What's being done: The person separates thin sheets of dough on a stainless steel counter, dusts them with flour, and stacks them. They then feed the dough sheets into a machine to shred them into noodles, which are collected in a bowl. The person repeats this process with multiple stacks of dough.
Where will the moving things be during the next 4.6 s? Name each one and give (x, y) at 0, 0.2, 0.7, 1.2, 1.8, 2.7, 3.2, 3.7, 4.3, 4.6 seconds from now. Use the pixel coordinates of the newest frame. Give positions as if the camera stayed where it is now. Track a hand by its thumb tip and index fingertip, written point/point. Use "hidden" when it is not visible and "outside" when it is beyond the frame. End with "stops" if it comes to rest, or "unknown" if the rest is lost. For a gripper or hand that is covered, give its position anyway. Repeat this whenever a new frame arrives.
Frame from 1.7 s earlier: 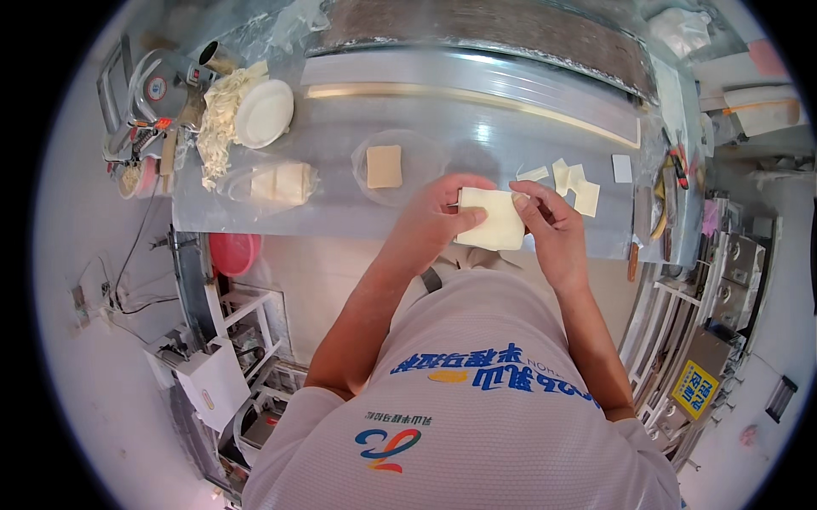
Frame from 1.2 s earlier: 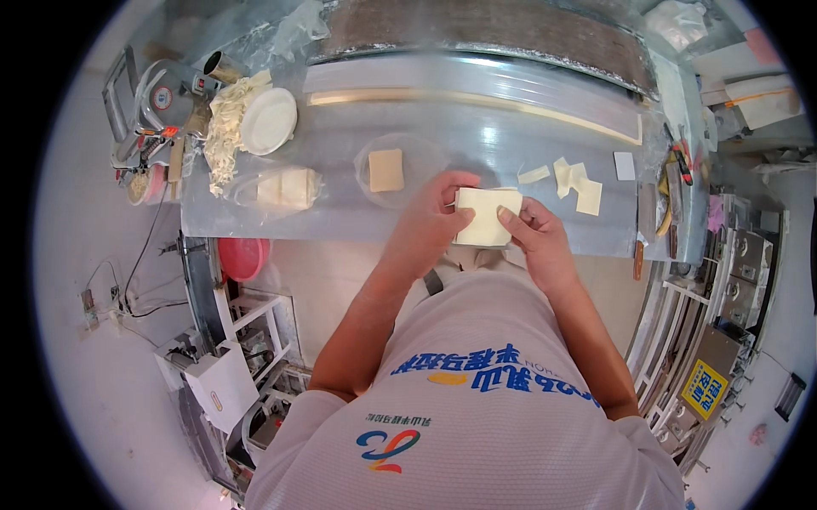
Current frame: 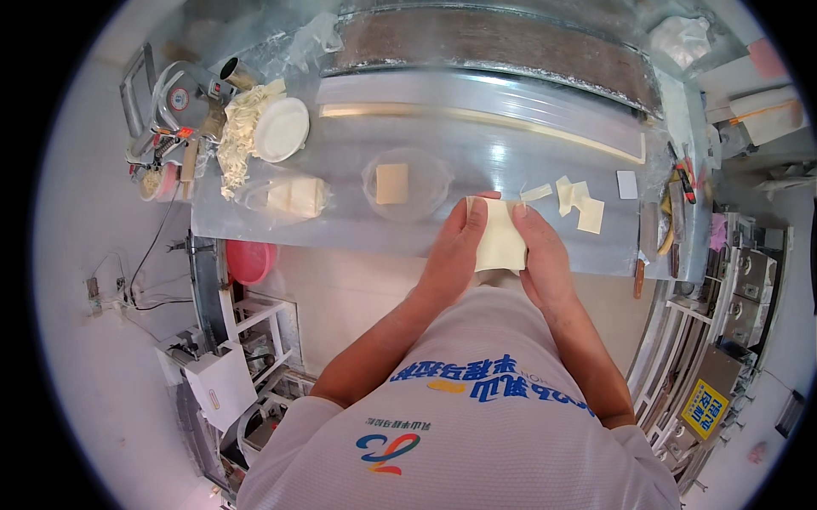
stack of square dough wrappers: (499, 236) (510, 224) (427, 198) (279, 133) (281, 126) (266, 122) (266, 133) (276, 133) (285, 137) (268, 131)
left hand: (480, 204)/(495, 199) (505, 216)/(499, 204) (419, 191)/(419, 188) (314, 224)/(329, 234) (257, 222)/(267, 230) (258, 152)/(267, 154) (242, 129)/(265, 115) (266, 125)/(280, 124) (284, 127)/(285, 122) (268, 115)/(270, 112)
right hand: (528, 203)/(498, 206) (536, 197)/(516, 200) (435, 172)/(430, 181) (276, 125)/(281, 116) (274, 117)/(283, 112) (264, 115)/(268, 112) (270, 119)/(275, 114) (281, 118)/(292, 110) (358, 163)/(362, 170) (364, 166)/(366, 175)

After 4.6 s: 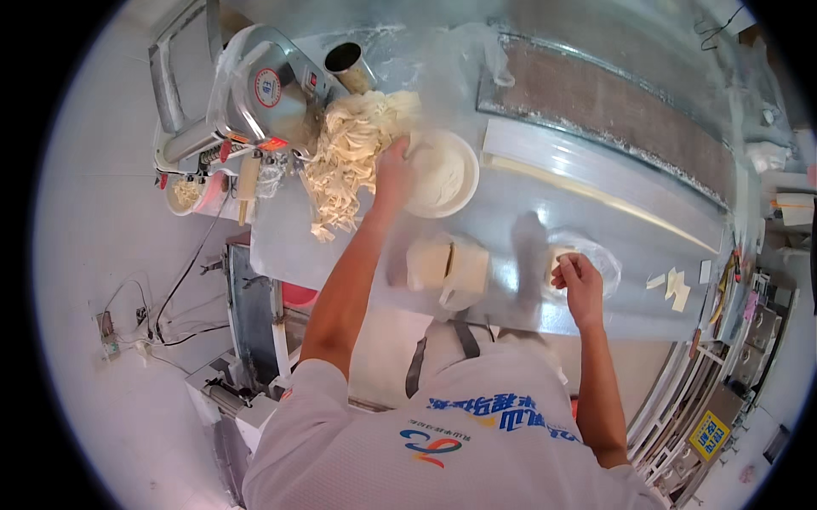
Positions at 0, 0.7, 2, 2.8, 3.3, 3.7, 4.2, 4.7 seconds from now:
stack of square dough wrappers: (419, 170) (475, 149) (661, 303) (656, 343) (644, 336) (586, 339) (568, 289) (562, 265)
left hand: (422, 148)/(420, 142) (467, 156)/(467, 146) (655, 277)/(670, 276) (651, 315)/(666, 316) (648, 327)/(657, 316) (588, 325)/(579, 306) (566, 283)/(564, 283) (552, 274)/(540, 280)
right hand: (565, 258)/(558, 263) (585, 262)/(576, 266) (710, 333)/(691, 301) (690, 337)/(688, 327) (688, 320)/(672, 307) (605, 341)/(592, 328) (577, 279)/(575, 270) (570, 260)/(575, 247)

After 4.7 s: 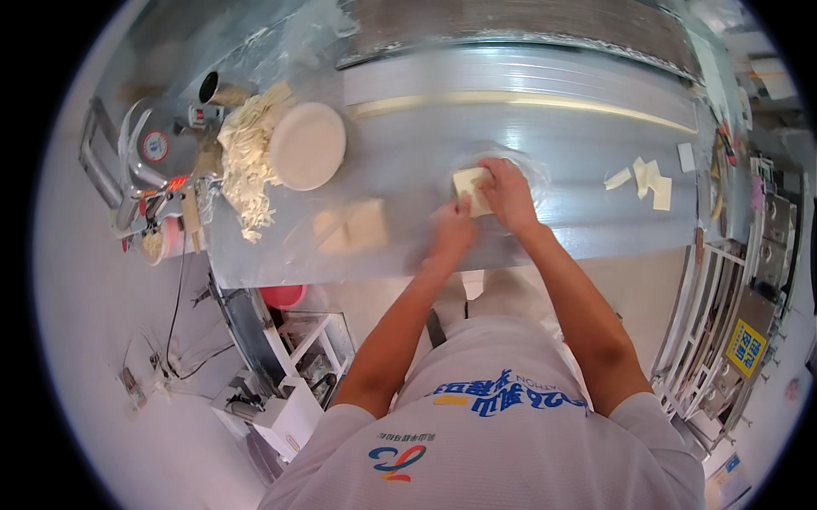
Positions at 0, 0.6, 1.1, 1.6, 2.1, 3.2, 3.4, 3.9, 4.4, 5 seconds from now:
clear plastic bag with one dough stack: (508, 178) (490, 195) (506, 193) stops
bunch of dough sheet scraps: (647, 180) (647, 180) (628, 170) (604, 150) (354, 176) hidden hidden hidden hidden hidden
clear plastic bag with several dough stacks: (350, 227) (350, 227) (350, 227) (350, 227) (350, 227) (225, 264) (211, 249) (207, 240) (223, 229) (227, 229)
left hand: (470, 203)/(463, 214) (437, 201)/(434, 205) (444, 229)/(439, 226) (459, 228)/(440, 217) (327, 294)/(308, 286) (192, 274)/(197, 274) (187, 260)/(189, 258) (184, 254)/(185, 248) (191, 237)/(195, 231) (190, 235)/(194, 230)
right hand: (484, 181)/(485, 165) (531, 215)/(534, 203) (620, 169)/(647, 160) (607, 151)/(602, 139) (334, 190)/(346, 182) (190, 262)/(197, 263) (182, 250)/(186, 249) (175, 235)/(175, 237) (194, 235)/(195, 234) (202, 232)/(203, 228)

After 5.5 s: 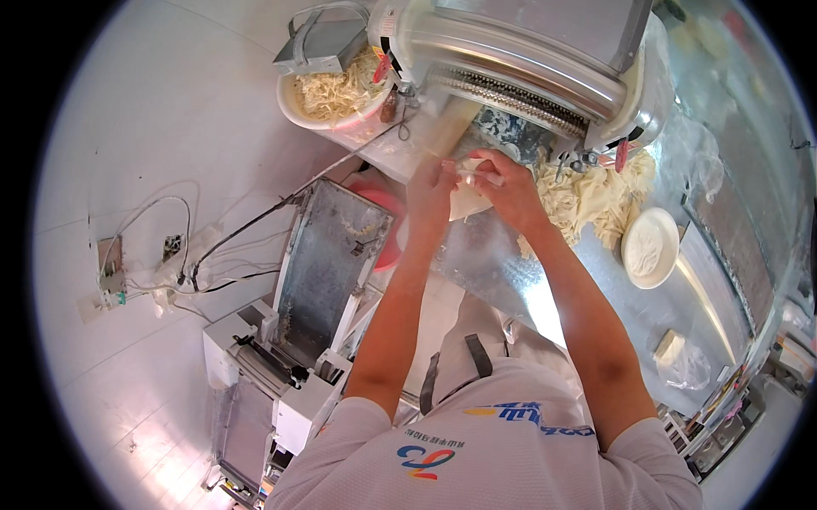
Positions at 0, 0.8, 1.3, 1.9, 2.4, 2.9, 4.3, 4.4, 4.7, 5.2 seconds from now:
clear plastic bag with several dough stacks: (467, 195) (502, 224) (486, 218) (467, 226) (470, 228) (473, 228) hidden hidden hidden hidden
stack of square dough wrappers: hidden hidden hidden hidden hidden (478, 229) (585, 461) (582, 465) (568, 493) (533, 495)
left hand: (452, 166)/(453, 164) (455, 209)/(456, 204) (454, 227)/(455, 219) (442, 222)/(443, 211) (436, 225)/(439, 216) (436, 225)/(436, 216) (601, 469)/(598, 454) (598, 474)/(595, 459) (582, 501)/(579, 485) (538, 504)/(537, 490)
right hand: (475, 177)/(472, 163) (571, 223)/(569, 214) (497, 257)/(481, 238) (476, 210)/(477, 203) (480, 213)/(477, 207) (479, 224)/(475, 214) (597, 474)/(595, 455) (593, 478)/(591, 460) outside/(571, 495) outside/(532, 500)

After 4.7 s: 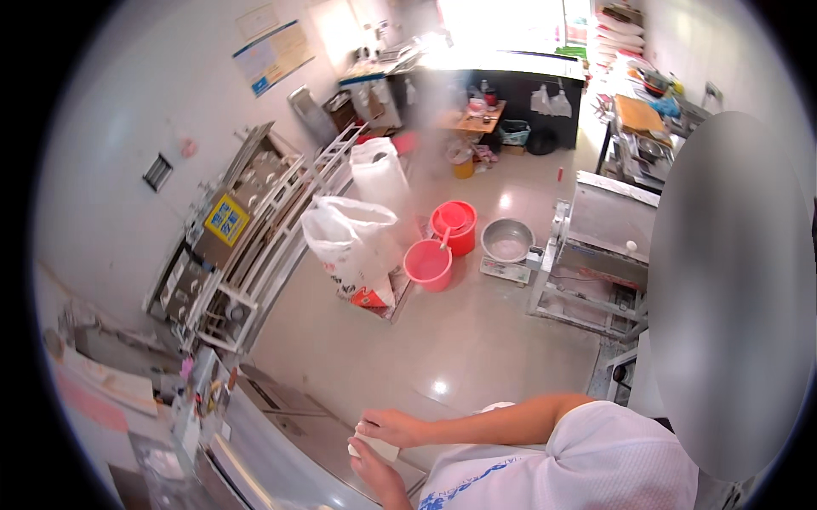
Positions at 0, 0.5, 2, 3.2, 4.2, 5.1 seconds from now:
stack of square dough wrappers: (375, 446) (420, 435) (491, 394) (363, 438) (286, 438) (317, 507)
left hand: (350, 440)/(362, 436) (406, 423)/(413, 422) (464, 380)/(481, 383) (349, 421)/(358, 405) (266, 456)/(260, 443) outside/(296, 509)
right hand: (359, 426)/(365, 431) (412, 411)/(413, 413) (474, 374)/(476, 373) (324, 440)/(332, 438) (271, 437)/(268, 443) outside/(301, 507)

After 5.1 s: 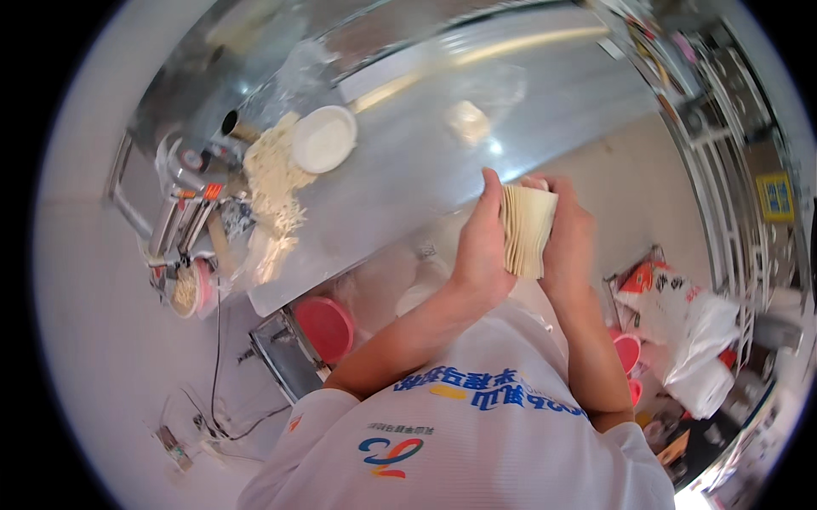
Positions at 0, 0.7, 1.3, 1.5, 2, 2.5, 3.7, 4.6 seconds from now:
stack of square dough wrappers: (527, 229) (326, 144) (322, 132) (316, 132) (324, 143) (331, 139) (335, 147) (330, 139)
left hand: (477, 174)/(537, 183) (320, 168)/(338, 158) (315, 195)/(332, 190) (299, 154)/(327, 137) (325, 137)/(322, 137) (331, 140)/(324, 132) (335, 133)/(333, 131) (329, 196)/(343, 200)
right hand: (526, 196)/(536, 189) (316, 134)/(326, 124) (311, 122)/(322, 117) (310, 106)/(314, 117) (344, 124)/(356, 125) (393, 128)/(397, 138) (330, 124)/(333, 137) (328, 134)/(331, 126)

